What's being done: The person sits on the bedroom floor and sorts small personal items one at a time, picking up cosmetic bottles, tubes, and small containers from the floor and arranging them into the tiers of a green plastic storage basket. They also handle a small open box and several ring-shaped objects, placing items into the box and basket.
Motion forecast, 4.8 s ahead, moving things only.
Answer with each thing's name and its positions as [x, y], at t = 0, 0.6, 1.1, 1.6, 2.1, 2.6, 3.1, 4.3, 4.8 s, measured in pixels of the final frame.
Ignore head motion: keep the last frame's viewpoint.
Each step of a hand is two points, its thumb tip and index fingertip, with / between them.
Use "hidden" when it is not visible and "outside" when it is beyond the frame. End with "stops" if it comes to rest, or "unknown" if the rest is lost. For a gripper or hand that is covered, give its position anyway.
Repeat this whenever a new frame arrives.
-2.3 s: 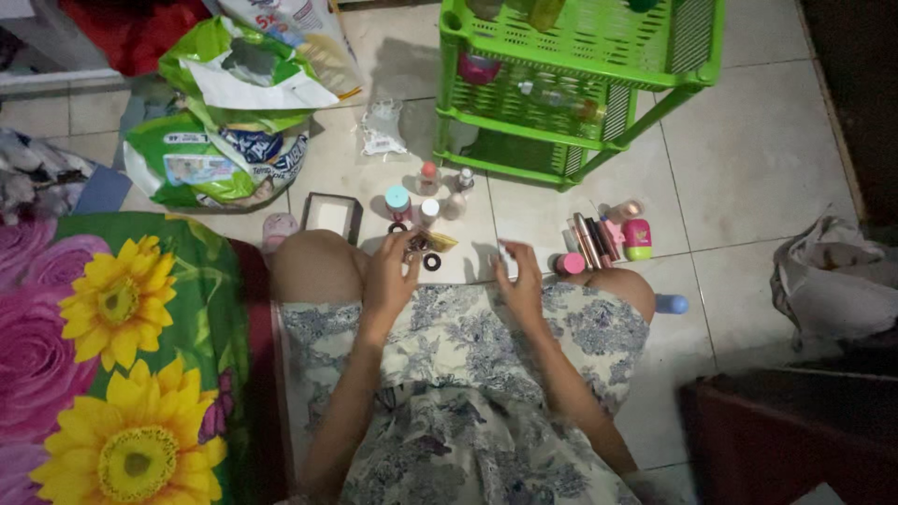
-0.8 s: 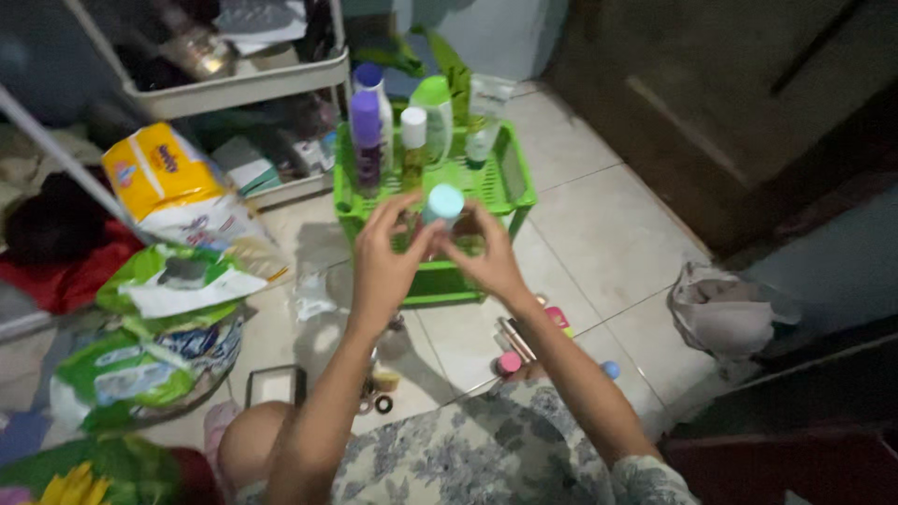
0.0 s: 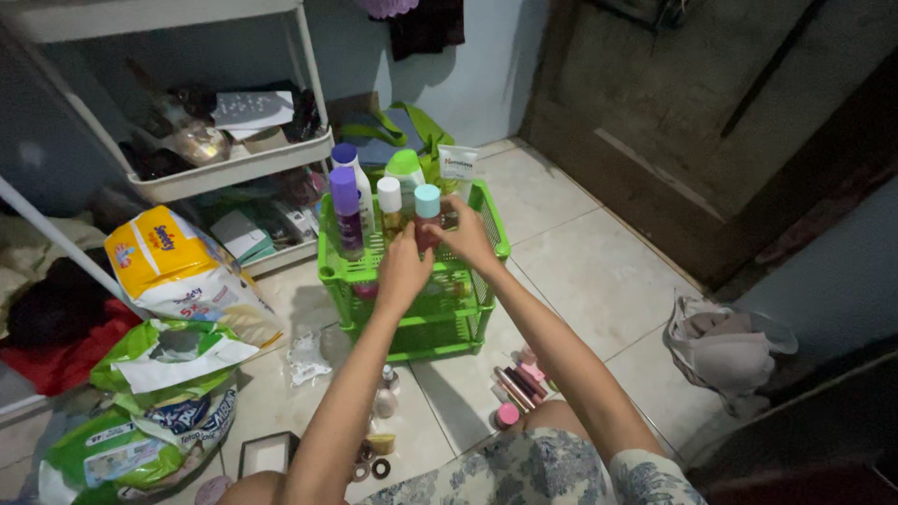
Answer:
clear bottle with white cap: [361, 419] [361, 419] [361, 419] [361, 419] [362, 420] [362, 421] [322, 407] [480, 206] [466, 217]
left hand: [430, 250]/[410, 223] [402, 339]/[392, 314] [352, 444]/[346, 428] [361, 443]/[351, 425] [362, 421]/[356, 402] [370, 420]/[358, 403] [333, 410]/[316, 395] [472, 230]/[458, 193] [464, 244]/[454, 208]
right hand: [427, 229]/[436, 205] [481, 305]/[493, 281] [460, 432]/[463, 416] [458, 436]/[458, 425] [430, 429]/[430, 411] [446, 431]/[447, 419] [398, 417]/[398, 390] [473, 223]/[483, 191] [459, 233]/[478, 207]

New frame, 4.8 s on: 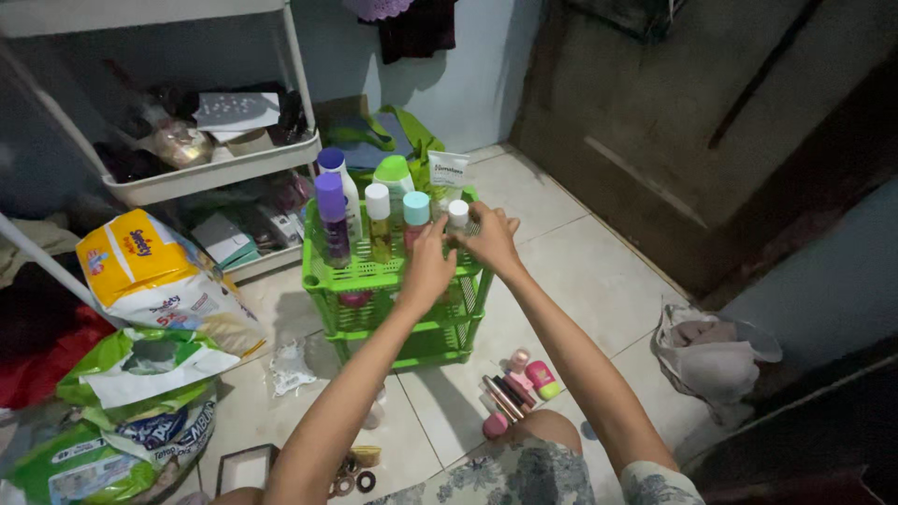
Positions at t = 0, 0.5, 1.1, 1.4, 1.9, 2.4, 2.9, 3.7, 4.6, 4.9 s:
baby oil bottle with pink cap: [339, 396] [339, 396] [339, 396] [339, 396] [339, 396] [339, 396] [336, 396] [318, 255] [334, 254] [331, 256]
left hand: [454, 252]/[443, 215] [454, 259]/[442, 220] [377, 387]/[370, 367] [342, 457]/[336, 441] [349, 457]/[342, 438] [350, 457]/[343, 439] [342, 399]/[335, 381] [318, 264]/[305, 234] [342, 253]/[327, 228] [345, 255]/[325, 227]
right hand: [448, 241]/[467, 214] [451, 239]/[463, 210] [483, 347]/[487, 332] [443, 439]/[444, 423] [439, 447]/[436, 437] [437, 446]/[434, 439] [344, 396]/[341, 373] [329, 258]/[330, 226] [343, 245]/[350, 222] [344, 252]/[353, 222]

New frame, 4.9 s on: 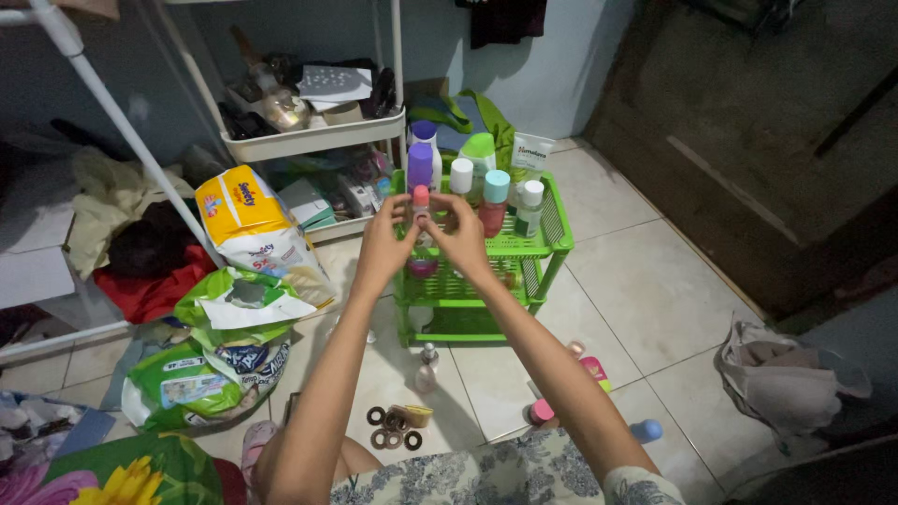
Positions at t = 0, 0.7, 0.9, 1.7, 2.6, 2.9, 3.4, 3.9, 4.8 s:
yellow tube with orange cap: [417, 415] [417, 415] [417, 415] [419, 414] [441, 397] [462, 340] [483, 206] [469, 222] [464, 219]
left hand: [422, 225]/[406, 196] [394, 346]/[380, 326] [397, 365]/[388, 347] [413, 422]/[410, 400] [439, 407]/[433, 397] [455, 354]/[449, 337] [471, 218]/[467, 206] [459, 237]/[454, 223] [461, 239]/[451, 224]
right hand: [421, 221]/[432, 195] [469, 327]/[486, 299] [461, 363]/[473, 337] [424, 430]/[427, 400] [439, 401]/[438, 396] [468, 349]/[465, 337] [490, 217]/[492, 200] [474, 234]/[475, 218] [474, 231]/[477, 215]

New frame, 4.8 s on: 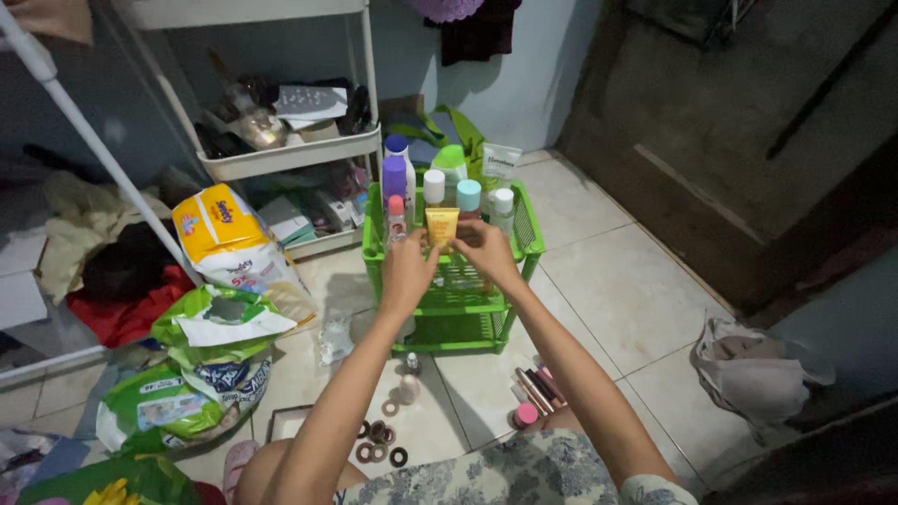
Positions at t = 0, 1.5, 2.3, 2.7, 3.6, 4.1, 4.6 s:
pale pink roll-on bottle: [407, 389] [407, 389] [407, 389] [419, 396] [493, 206] [485, 225] [487, 224]
left hand: [437, 248]/[427, 234] [406, 424]/[396, 409] [413, 406]/[394, 371] [423, 405]/[414, 384] [491, 222]/[485, 205] [487, 243]/[476, 221] [488, 247]/[477, 222]
right hand: [451, 240]/[454, 225] [461, 425]/[459, 402] [438, 408]/[442, 383] [419, 400]/[419, 375] [496, 220]/[503, 199] [491, 236]/[491, 219] [493, 238]/[495, 219]

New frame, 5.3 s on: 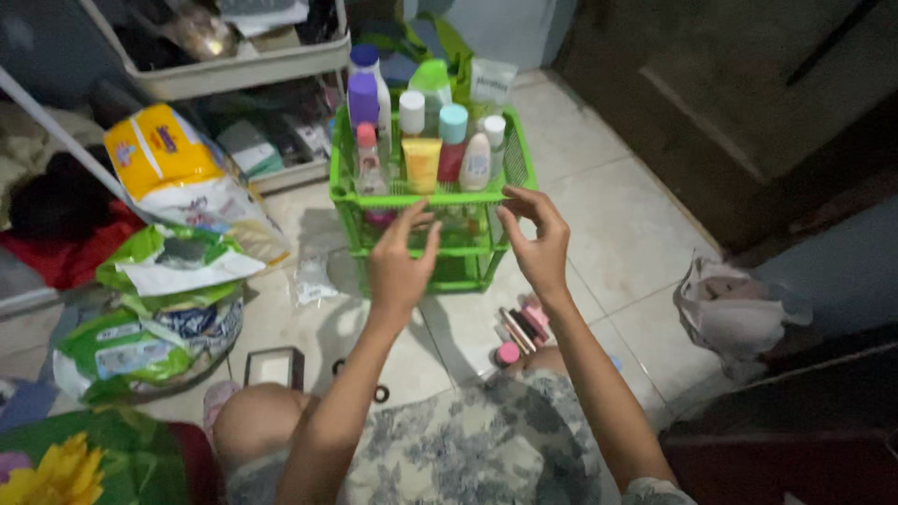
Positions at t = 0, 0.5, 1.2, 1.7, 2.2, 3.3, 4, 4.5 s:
small clear bottle with silver top: [393, 306] [393, 306] [393, 306] [393, 303] [412, 313] [377, 227] stops
left hand: [435, 228]/[423, 201] [387, 326]/[378, 312] [402, 339]/[394, 326] [395, 309]/[387, 287] [407, 321]/[403, 301] [404, 286]/[389, 258] [427, 303]/[425, 275] [504, 364]/[508, 334]
right hand: [502, 211]/[508, 190] [465, 314]/[470, 296] [433, 330]/[433, 314] [391, 301]/[388, 277] [409, 315]/[408, 300] [372, 223]/[381, 214] [485, 268]/[492, 250] [509, 348]/[515, 336]

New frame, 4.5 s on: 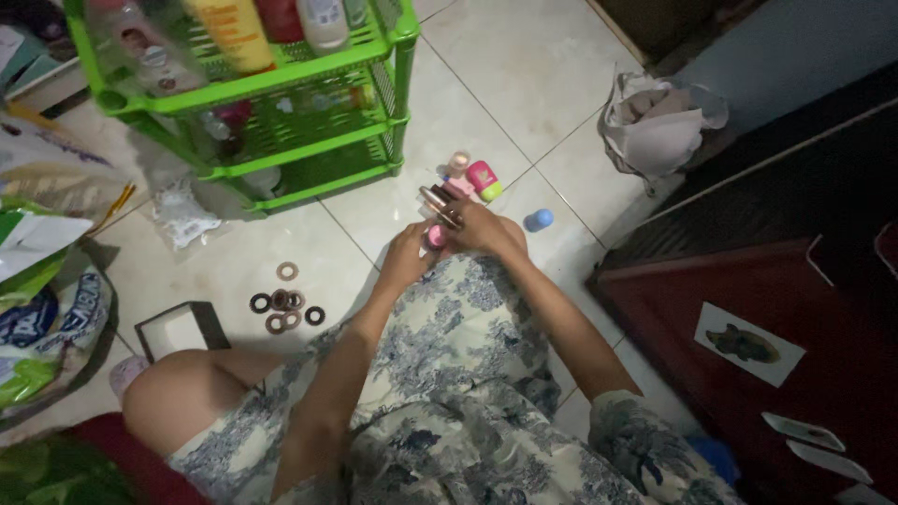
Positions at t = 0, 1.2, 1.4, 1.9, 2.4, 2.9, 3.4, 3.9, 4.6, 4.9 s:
beige cosmetic bottle: [457, 164] [416, 203] [396, 201] [323, 171] [271, 125] [266, 129] [256, 134] stops
left hand: [437, 248]/[435, 215] [423, 217]/[411, 187] [407, 214]/[393, 190] [319, 191]/[305, 168] [280, 152]/[245, 123] [289, 164]/[244, 132] [332, 217]/[296, 183] [424, 218]/[418, 187] [402, 228]/[395, 202] [420, 211]/[415, 187]
right hand: [439, 230]/[442, 214] [430, 191]/[430, 184] [409, 200]/[406, 179] [329, 169]/[333, 144] [278, 129]/[276, 90] [272, 138]/[267, 101] [396, 160]/[401, 145] [490, 170]/[498, 157] [471, 178]/[492, 161] [473, 171]/[481, 159]

